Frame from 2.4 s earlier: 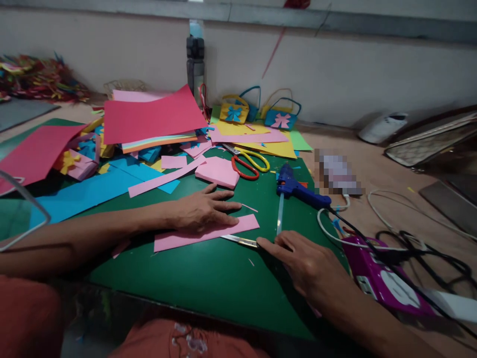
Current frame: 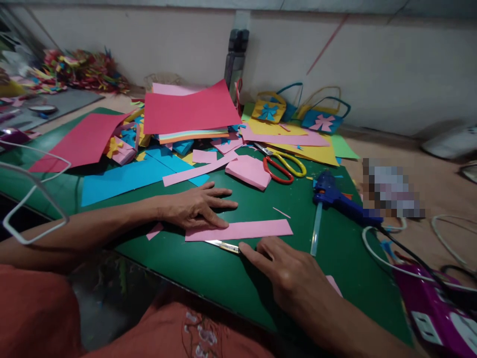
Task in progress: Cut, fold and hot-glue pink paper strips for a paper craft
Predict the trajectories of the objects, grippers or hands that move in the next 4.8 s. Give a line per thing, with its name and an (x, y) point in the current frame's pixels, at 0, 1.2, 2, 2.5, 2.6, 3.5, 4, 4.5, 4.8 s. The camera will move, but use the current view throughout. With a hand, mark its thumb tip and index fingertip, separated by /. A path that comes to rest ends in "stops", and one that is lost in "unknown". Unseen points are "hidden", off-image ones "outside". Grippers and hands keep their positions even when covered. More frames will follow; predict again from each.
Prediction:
metal craft knife: (227, 247) (199, 257) (322, 199) stops
pink paper strip: (238, 231) (242, 234) (249, 221) (252, 225) (254, 220) (267, 223) (253, 224) (248, 217) (247, 225)
pink paper strip: hidden hidden hidden (255, 213) (257, 211) (224, 183) stops
left hand: (215, 225)/(228, 231) (214, 228)/(227, 232) (240, 220)/(245, 224) (237, 211)/(248, 208) (236, 209)/(246, 207) (243, 209)/(251, 186) (238, 219)/(235, 222) (229, 209)/(230, 211) (238, 223)/(237, 225)
right hand: (278, 265)/(240, 248) (239, 281)/(212, 261) (293, 210)/(289, 206) (264, 224)/(261, 226) (266, 225)/(262, 228) (286, 229)/(278, 232) (262, 233)/(270, 235) (280, 229)/(280, 241) (268, 233)/(270, 245)

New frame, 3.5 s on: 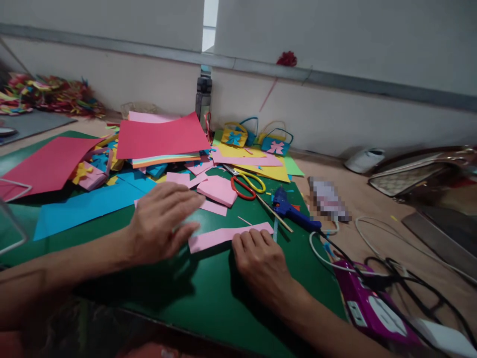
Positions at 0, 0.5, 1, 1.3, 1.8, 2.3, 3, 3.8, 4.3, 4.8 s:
pink paper strip: (230, 236) (218, 237) (214, 231) (213, 239) (214, 241) (218, 240) stops
left hand: (201, 225)/(207, 204) (203, 234)/(202, 238) (196, 225)/(199, 227) (205, 238)/(206, 241) (209, 237)/(204, 245) (211, 234)/(204, 243) (211, 232)/(203, 240) (212, 231)/(202, 240) (211, 231)/(202, 240) (210, 230)/(209, 239)
right hand: (244, 239)/(240, 243) (225, 246)/(233, 247) (241, 239)/(242, 251) (231, 244)/(234, 256) (237, 246)/(236, 254) (243, 241)/(244, 254) (245, 242)/(244, 253) (247, 241)/(248, 253) (252, 242)/(252, 254) (250, 243)/(236, 242)

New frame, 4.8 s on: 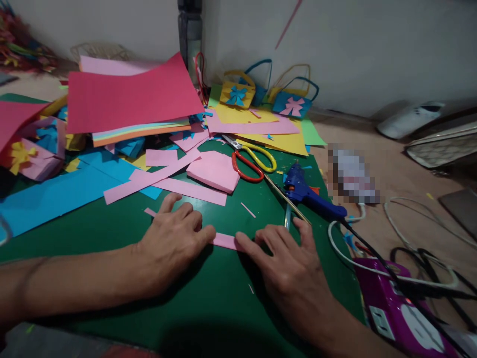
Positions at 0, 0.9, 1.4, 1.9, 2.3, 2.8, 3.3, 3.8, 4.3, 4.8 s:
pink paper strip: (218, 239) (208, 238) (207, 238) (211, 235) (208, 238) (203, 243) (199, 243) (198, 240) stops
left hand: (203, 228)/(203, 237) (206, 239)/(214, 239) (203, 235)/(215, 239) (203, 234)/(204, 235) (196, 234)/(192, 242) (183, 238)/(183, 250) (171, 239)/(176, 243) (171, 236)/(175, 244) (169, 232)/(165, 242) (170, 229)/(161, 237)
right hand: (256, 246)/(238, 240) (275, 268)/(251, 250) (273, 259)/(251, 249) (217, 235)/(218, 242) (230, 237)/(226, 246) (225, 244)/(223, 250) (222, 243)/(225, 253) (219, 240)/(221, 251) (220, 238)/(222, 251) (221, 234)/(223, 247)

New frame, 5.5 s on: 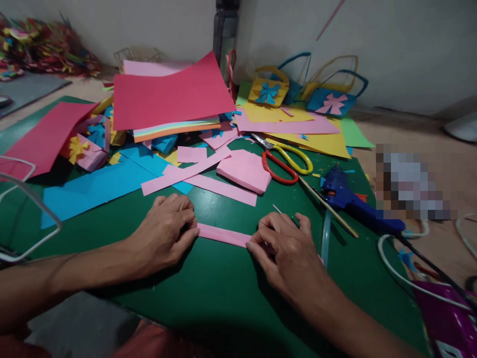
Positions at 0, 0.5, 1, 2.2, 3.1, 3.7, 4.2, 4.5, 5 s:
pink paper strip: (225, 236) (224, 235) (223, 236) (237, 240) (243, 242) (252, 246) (247, 247) (246, 246) (250, 247)
left hand: (197, 223)/(190, 233) (195, 222)/(188, 231) (194, 221)/(187, 230) (204, 236)/(228, 240) (225, 291)/(233, 258) (245, 314)/(254, 254) (247, 318)/(259, 256) (247, 318)/(260, 256) (260, 321)/(269, 256)
right hand: (254, 235)/(254, 249) (255, 234)/(255, 249) (255, 234)/(255, 249) (251, 239)/(249, 238) (250, 239)/(248, 239) (301, 273)/(278, 249) (343, 283)/(324, 264) (327, 286)/(302, 259) (309, 284)/(286, 255)

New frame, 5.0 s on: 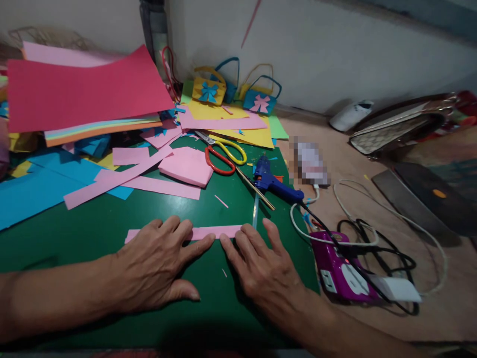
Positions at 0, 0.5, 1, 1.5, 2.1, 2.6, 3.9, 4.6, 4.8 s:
pink paper strip: (194, 234) (195, 233) (200, 235) (198, 235) (198, 232) (197, 231) (198, 230) (200, 229) (209, 230)
left hand: (201, 296)/(212, 238) (182, 266)/(185, 243) (189, 239)/(188, 240) (185, 231)/(184, 240) (186, 223)/(176, 233) (184, 222)/(175, 231) (186, 222)/(178, 232) (191, 221)/(184, 224) (189, 224)/(198, 226)
right hand: (240, 252)/(225, 234) (237, 242)/(232, 234) (236, 236)/(233, 238) (227, 230)/(224, 241) (227, 225)/(229, 235) stops

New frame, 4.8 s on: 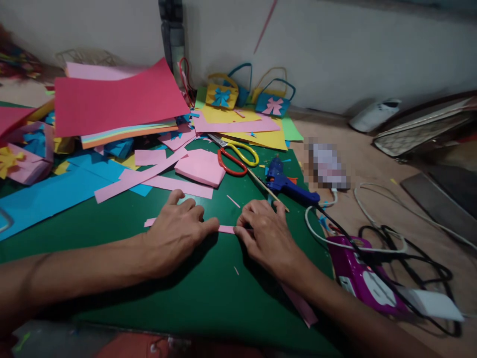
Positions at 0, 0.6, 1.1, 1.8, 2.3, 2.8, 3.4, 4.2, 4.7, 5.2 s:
pink paper strip: (221, 229) (214, 229) (215, 229) (220, 229) (215, 229) (219, 230) (216, 229) (194, 229) (191, 225) (190, 225)
left hand: (203, 223)/(211, 225) (202, 226)/(221, 231) (205, 219)/(213, 219) (206, 221)/(212, 230) (209, 227)/(217, 228) (204, 225)/(216, 229) (211, 224)/(216, 215) (176, 228)/(179, 234) (171, 219)/(169, 227) (164, 216)/(161, 225)
right hand: (239, 223)/(241, 231) (254, 224)/(255, 237) (253, 224)/(253, 232) (252, 225)/(250, 229) (240, 242)/(228, 225) (271, 250)/(256, 234) (226, 227)/(224, 225) (213, 225)/(211, 233) (209, 220)/(208, 232) (208, 221)/(208, 231)

